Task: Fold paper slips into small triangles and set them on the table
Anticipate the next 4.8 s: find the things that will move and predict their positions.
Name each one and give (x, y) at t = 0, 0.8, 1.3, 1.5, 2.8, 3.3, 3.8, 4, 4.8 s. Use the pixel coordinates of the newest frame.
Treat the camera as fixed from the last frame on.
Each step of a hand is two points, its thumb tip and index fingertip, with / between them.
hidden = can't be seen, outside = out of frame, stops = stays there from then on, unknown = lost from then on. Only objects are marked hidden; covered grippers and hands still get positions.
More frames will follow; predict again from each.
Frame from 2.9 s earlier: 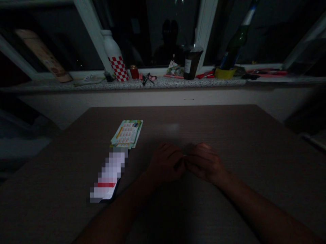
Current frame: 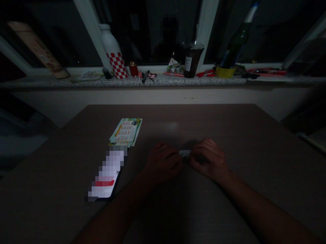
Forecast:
left hand: (181, 160)/(180, 161) (184, 158)/(184, 159) (175, 153)/(174, 153) (170, 149)/(170, 150) (166, 146)/(166, 147) (182, 157)/(183, 156) (183, 154)/(184, 156) (183, 154)/(182, 157) (176, 150)/(173, 143)
right hand: (192, 155)/(192, 156) (189, 159)/(188, 160) (191, 159)/(192, 159) (195, 155)/(196, 157) (196, 155)/(198, 157) (191, 159)/(190, 155) (186, 158)/(187, 145) (187, 157)/(188, 142) (191, 155)/(190, 151)

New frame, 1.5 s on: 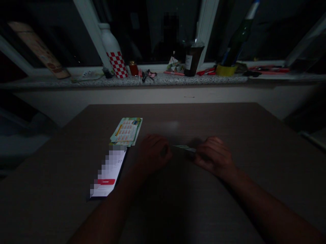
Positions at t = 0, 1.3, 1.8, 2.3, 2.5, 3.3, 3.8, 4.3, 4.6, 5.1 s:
folded printed paper slip: (185, 148) (187, 151) (188, 154) (191, 152) (190, 151) (183, 153) (187, 172) (186, 157) (186, 152) (187, 147)
left hand: (170, 148)/(170, 149) (166, 145)/(166, 146) (182, 156)/(184, 156) (183, 154)/(184, 155) (183, 154)/(183, 156) (177, 149)/(174, 142) (183, 163)/(180, 154) (178, 157)/(182, 154) (183, 162)/(184, 155) (182, 154)/(180, 154)
right hand: (195, 154)/(196, 156) (196, 154)/(198, 156) (191, 158)/(190, 154) (186, 157)/(187, 144) (187, 156)/(188, 142) (191, 154)/(190, 150) (191, 168)/(187, 165) (193, 161)/(190, 158) (193, 160)/(191, 156) (192, 151)/(191, 155)

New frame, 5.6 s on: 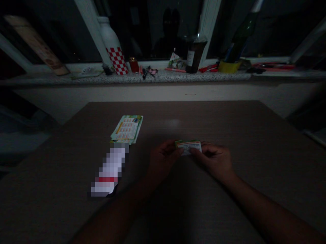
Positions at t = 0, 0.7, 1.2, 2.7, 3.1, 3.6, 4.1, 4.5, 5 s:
folded printed paper slip: (189, 148) (189, 149) (189, 149) (189, 157) (189, 157) (189, 152) (189, 150) stops
left hand: (183, 150)/(180, 142) (182, 149)/(181, 146) (181, 150)/(181, 147) (184, 161)/(183, 159) (184, 161)/(184, 160) (184, 159)/(184, 154) (182, 150)/(183, 148) stops
right hand: (192, 150)/(194, 156) (192, 150)/(196, 159) (191, 149)/(194, 159) (191, 159)/(194, 163) (192, 160)/(196, 164) (192, 155)/(196, 161) (192, 151)/(195, 157) stops

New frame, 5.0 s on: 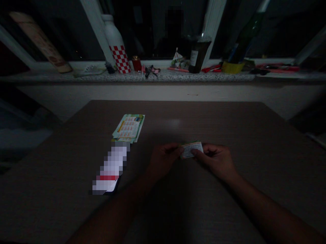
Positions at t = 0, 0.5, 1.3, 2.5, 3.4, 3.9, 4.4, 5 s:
left hand: (184, 149)/(186, 150) (183, 150)/(185, 150) (184, 152)/(184, 155) (184, 152)/(184, 155) (185, 154)/(184, 157) (185, 155)/(184, 158) (186, 157)/(186, 160) (183, 155)/(183, 157)
right hand: (193, 152)/(197, 158) (193, 151)/(197, 157) (188, 156)/(188, 158) (192, 152)/(193, 154) (194, 149)/(194, 152) (196, 148)/(195, 150) (199, 147)/(196, 150) (200, 145)/(197, 151)

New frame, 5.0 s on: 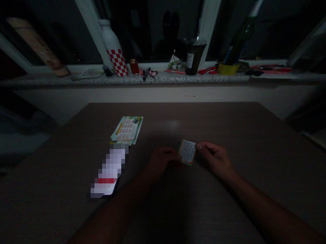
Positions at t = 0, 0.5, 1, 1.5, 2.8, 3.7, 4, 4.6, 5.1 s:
left hand: (181, 156)/(181, 158) (177, 159)/(176, 159) (174, 148)/(175, 150) (185, 158)/(184, 157) (183, 155)/(183, 155) (185, 159)/(186, 158) (185, 158)/(185, 158) (187, 162)/(188, 162) (187, 161)/(188, 161)
right hand: (198, 146)/(194, 152) (197, 156)/(191, 150) (197, 156)/(193, 154) (191, 160)/(187, 158) (193, 158)/(191, 153) (195, 154)/(193, 154) (196, 154)/(195, 154) (195, 154)/(195, 156) (193, 156)/(192, 157)

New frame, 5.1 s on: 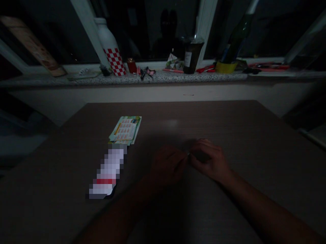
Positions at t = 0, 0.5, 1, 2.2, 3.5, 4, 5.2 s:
folded printed paper slip: (188, 154) (188, 154) hidden (187, 152) (180, 150) (182, 149) (181, 156)
left hand: (186, 160)/(187, 160) (184, 159)/(185, 160) (187, 162)/(186, 164) (175, 151)/(174, 153) (184, 160)/(179, 145) (180, 156)/(178, 142) (174, 165)/(181, 165)
right hand: (192, 155)/(191, 156) (194, 157)/(192, 154) (192, 161)/(191, 162) (198, 156)/(200, 162) (191, 155)/(186, 148) (193, 152)/(189, 139) (187, 161)/(183, 157)

